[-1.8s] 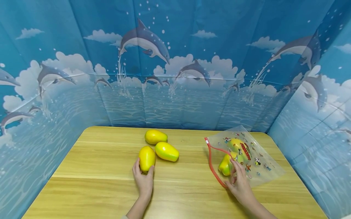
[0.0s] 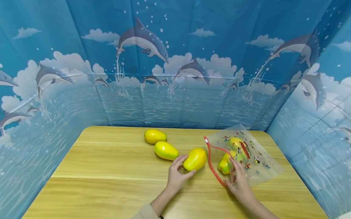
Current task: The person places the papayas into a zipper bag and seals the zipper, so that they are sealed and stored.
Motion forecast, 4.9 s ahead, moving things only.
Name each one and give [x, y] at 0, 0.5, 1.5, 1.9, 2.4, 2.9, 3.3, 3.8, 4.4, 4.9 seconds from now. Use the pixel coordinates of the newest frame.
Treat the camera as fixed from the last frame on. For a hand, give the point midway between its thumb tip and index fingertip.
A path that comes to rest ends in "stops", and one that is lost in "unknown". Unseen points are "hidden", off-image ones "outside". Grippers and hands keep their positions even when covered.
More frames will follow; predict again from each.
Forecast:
yellow papaya: [195, 159] [207, 164] [218, 167] [220, 166] [223, 165] [225, 165] [228, 165] [230, 166] stops
left hand: [197, 163] [209, 166] [220, 167] [221, 167] [224, 165] [225, 165] [228, 167] [230, 167] [231, 167] [223, 164]

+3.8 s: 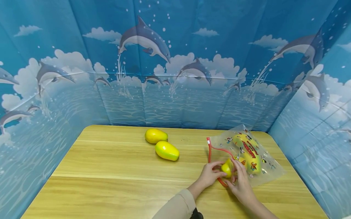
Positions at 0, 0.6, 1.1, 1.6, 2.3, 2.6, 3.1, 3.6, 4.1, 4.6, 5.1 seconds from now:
left hand: [232, 168] [232, 168] [225, 165] [208, 158] [180, 152] [175, 152] [172, 148] [170, 147] [170, 149] [170, 151] [173, 151]

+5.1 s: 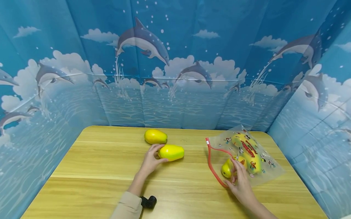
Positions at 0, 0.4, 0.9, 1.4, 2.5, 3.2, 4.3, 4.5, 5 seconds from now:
yellow papaya: [172, 153] [188, 155] [206, 160] [212, 161] [220, 163] [225, 159] [228, 156] stops
left hand: [173, 152] [189, 154] [207, 160] [215, 161] [221, 161] [226, 161] [227, 158] [224, 157] [202, 147]

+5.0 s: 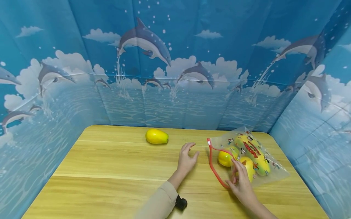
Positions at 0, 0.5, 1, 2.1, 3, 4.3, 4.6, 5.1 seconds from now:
yellow papaya: [157, 136] [157, 136] [158, 137] [157, 136] [181, 147] [211, 159] [214, 161] [218, 162]
left hand: [203, 147] [177, 137] [162, 134] [159, 136] [182, 146] [213, 160] [217, 161] [222, 161]

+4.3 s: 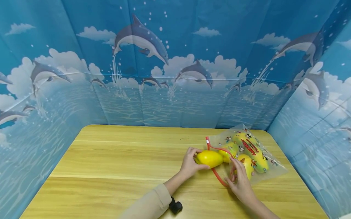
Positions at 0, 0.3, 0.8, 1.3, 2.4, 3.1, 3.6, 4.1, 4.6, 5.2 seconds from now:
yellow papaya: [210, 159] [213, 160] [217, 161] [220, 160] [222, 158] [224, 158] [224, 156] [223, 161] stops
left hand: [212, 159] [216, 160] [221, 160] [223, 158] [223, 155] [225, 156] [226, 157] [217, 151] [214, 144] [214, 144]

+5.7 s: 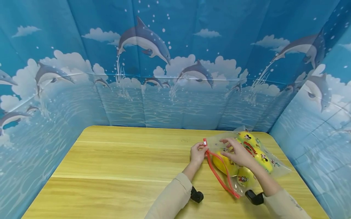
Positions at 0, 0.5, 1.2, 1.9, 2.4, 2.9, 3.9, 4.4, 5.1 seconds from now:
left hand: [213, 146] [213, 146] [213, 145] [212, 143] [216, 152] [221, 160] [230, 178] [232, 188] [234, 200]
right hand: [226, 146] [213, 138] [210, 140] [210, 140] [212, 137] [213, 136] [214, 132] [214, 131] [215, 130]

